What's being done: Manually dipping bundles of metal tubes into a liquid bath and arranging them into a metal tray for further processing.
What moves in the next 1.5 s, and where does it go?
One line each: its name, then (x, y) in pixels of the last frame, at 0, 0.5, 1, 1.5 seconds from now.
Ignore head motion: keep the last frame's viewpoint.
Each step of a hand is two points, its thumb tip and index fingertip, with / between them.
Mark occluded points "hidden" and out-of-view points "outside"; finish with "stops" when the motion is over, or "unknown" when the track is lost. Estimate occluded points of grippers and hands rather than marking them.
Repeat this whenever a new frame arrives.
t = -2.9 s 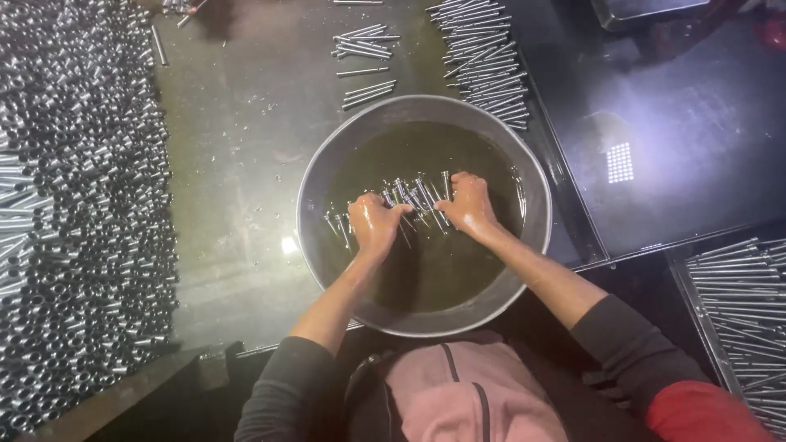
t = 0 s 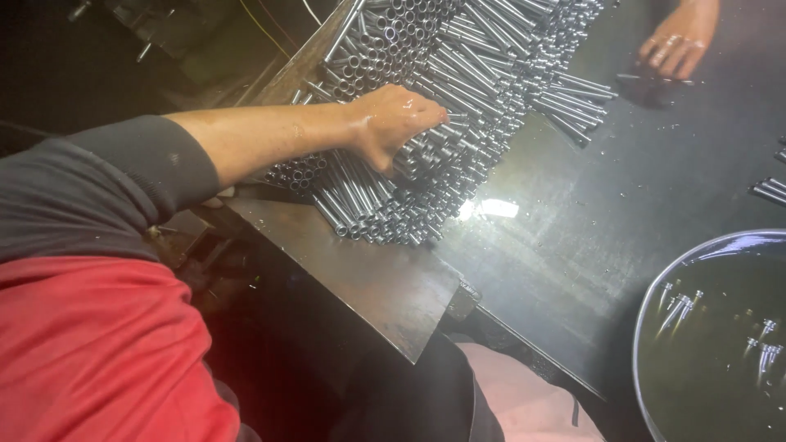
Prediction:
bundle of shiny metal tubes: (424, 145) (422, 124) (442, 37) outside
left hand: (402, 170)/(436, 123) (390, 145)/(441, 102) (443, 82)/(448, 46) outside

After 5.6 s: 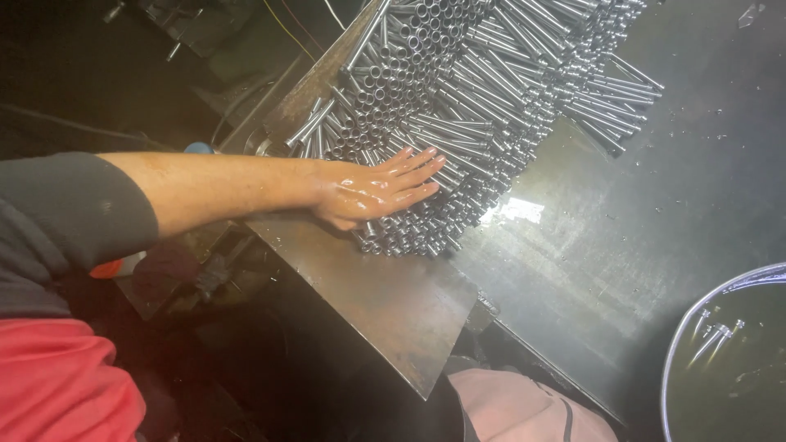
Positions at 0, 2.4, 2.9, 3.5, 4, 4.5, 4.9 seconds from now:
bundle of shiny metal tubes: (391, 204) (398, 172) (560, 31) outside (762, 360) (770, 352) (770, 357)
left hand: (348, 217)/(435, 184) (396, 184)/(430, 154) (569, 85)/(591, 51) outside outside/(746, 370) (774, 361)/(735, 331) (743, 335)/(721, 324)

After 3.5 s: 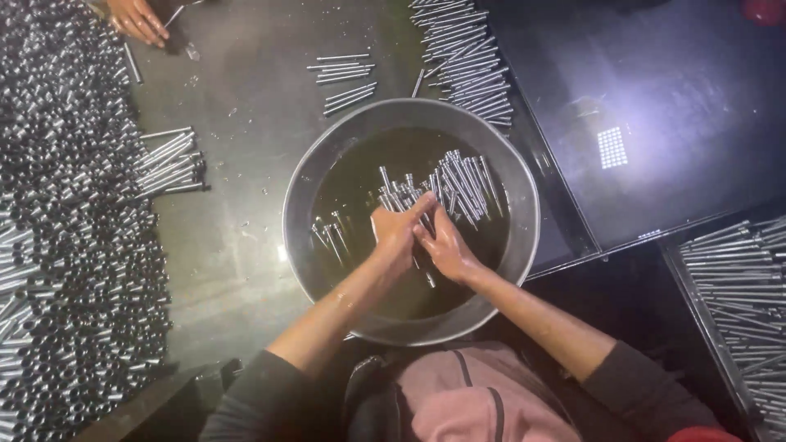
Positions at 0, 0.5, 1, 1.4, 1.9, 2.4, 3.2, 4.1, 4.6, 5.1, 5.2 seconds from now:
bundle of shiny metal tubes: (404, 209) (369, 218) (355, 213) (359, 214) (357, 212) (365, 211) (354, 218) (357, 218) (351, 216) (359, 216) (359, 216)
left hand: (424, 199)/(412, 207) (376, 219)/(372, 233) (364, 218)/(344, 221) (340, 222)/(329, 227) (353, 228)/(325, 229) (356, 238)/(329, 182) (396, 215)/(371, 178) (408, 205)/(388, 187) (417, 206)/(413, 167) (466, 210)/(440, 153) (452, 190)/(437, 157)
right hand: (413, 225)/(425, 202) (380, 210)/(395, 214) (380, 209)/(401, 203) (406, 225)/(412, 222) (414, 248)/(435, 243) (397, 264)/(400, 268) (414, 242)/(426, 263) (434, 243)/(450, 273) (424, 259)/(448, 278) (454, 251)/(472, 265) (445, 248)/(474, 241)

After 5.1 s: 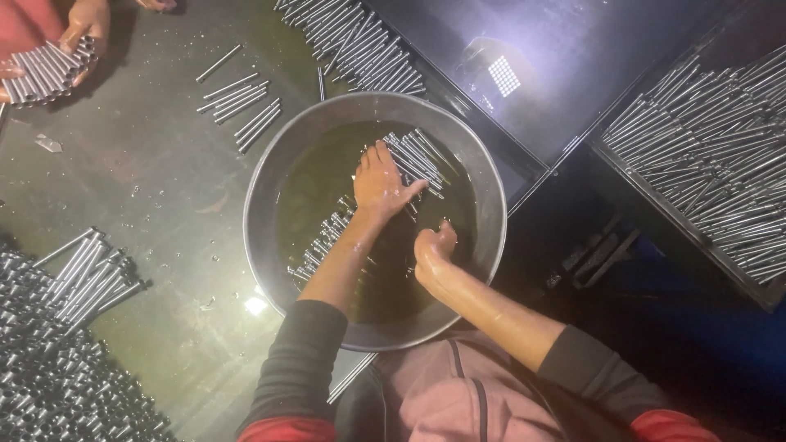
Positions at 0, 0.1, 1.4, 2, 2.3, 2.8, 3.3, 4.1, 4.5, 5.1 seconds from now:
bundle of shiny metal tubes: (415, 160) (418, 161) (434, 163) (432, 155) (424, 153) (411, 158) stops
bundle of shiny metal tubes: (334, 239) (334, 239) (334, 239) (334, 239) (334, 239) (372, 236) (357, 239) (351, 244) (350, 246) (347, 254)
left hand: (429, 185)/(379, 143) (407, 172)/(378, 148) (410, 153)/(391, 145) (428, 151)/(403, 137) (413, 139)/(384, 133) (413, 183)/(372, 163) (391, 183)/(360, 167) (383, 199)/(356, 178) (377, 201)/(350, 182) (377, 199)/(355, 179)
right hand: (431, 226)/(452, 231) (429, 228)/(449, 209) (425, 189)/(453, 191) (427, 181)/(459, 179) (447, 181)/(463, 189) (459, 222)/(442, 207) (436, 190)/(447, 206) (416, 218)/(445, 224) (419, 222)/(445, 229) (400, 203)/(422, 214)

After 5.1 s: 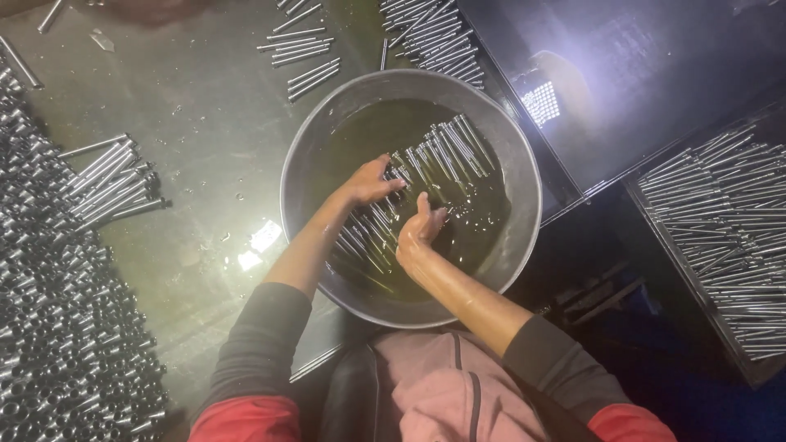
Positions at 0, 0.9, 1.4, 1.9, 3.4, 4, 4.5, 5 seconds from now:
left hand: (407, 183)/(389, 159) (400, 189)/(378, 173) (391, 188)/(369, 174) (357, 183)/(346, 189) (406, 243)/(413, 223) (393, 206)/(401, 202) (416, 192)/(420, 189) (414, 234)/(363, 212)
right hand: (428, 192)/(444, 209) (442, 215)/(434, 233) (453, 234)/(440, 248) (440, 257)/(415, 264) (468, 214)/(475, 216) (457, 226)/(455, 219) (468, 183)/(464, 174) (419, 116)/(414, 120)

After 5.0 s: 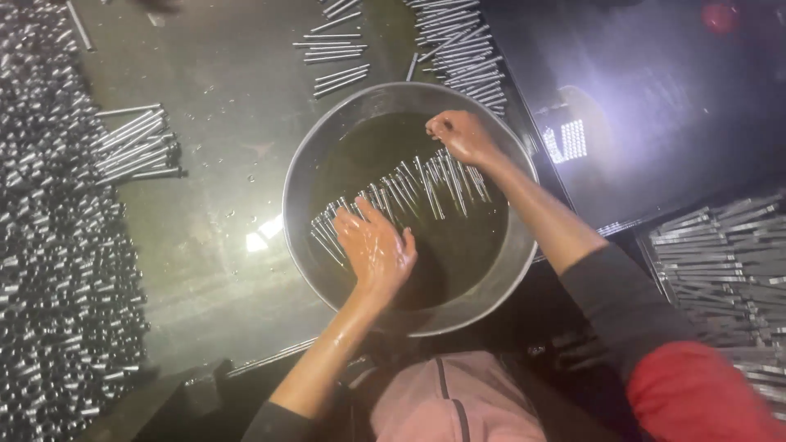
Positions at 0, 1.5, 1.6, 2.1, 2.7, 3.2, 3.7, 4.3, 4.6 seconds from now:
left hand: (405, 233)/(359, 202) (390, 241)/(359, 228) (406, 239)/(376, 223) (423, 228)/(386, 202) (426, 241)/(404, 201) (441, 223)/(425, 190) (444, 218)/(437, 193) (445, 209)/(435, 199) (455, 202)/(444, 199)
right hand: (434, 121)/(430, 124) (374, 135)/(375, 139) (387, 127)/(388, 128) (379, 175)/(382, 187) (357, 159)/(363, 173) (374, 138)/(376, 133) (423, 133)/(423, 143) (432, 145)/(439, 157) (490, 125)/(476, 111)

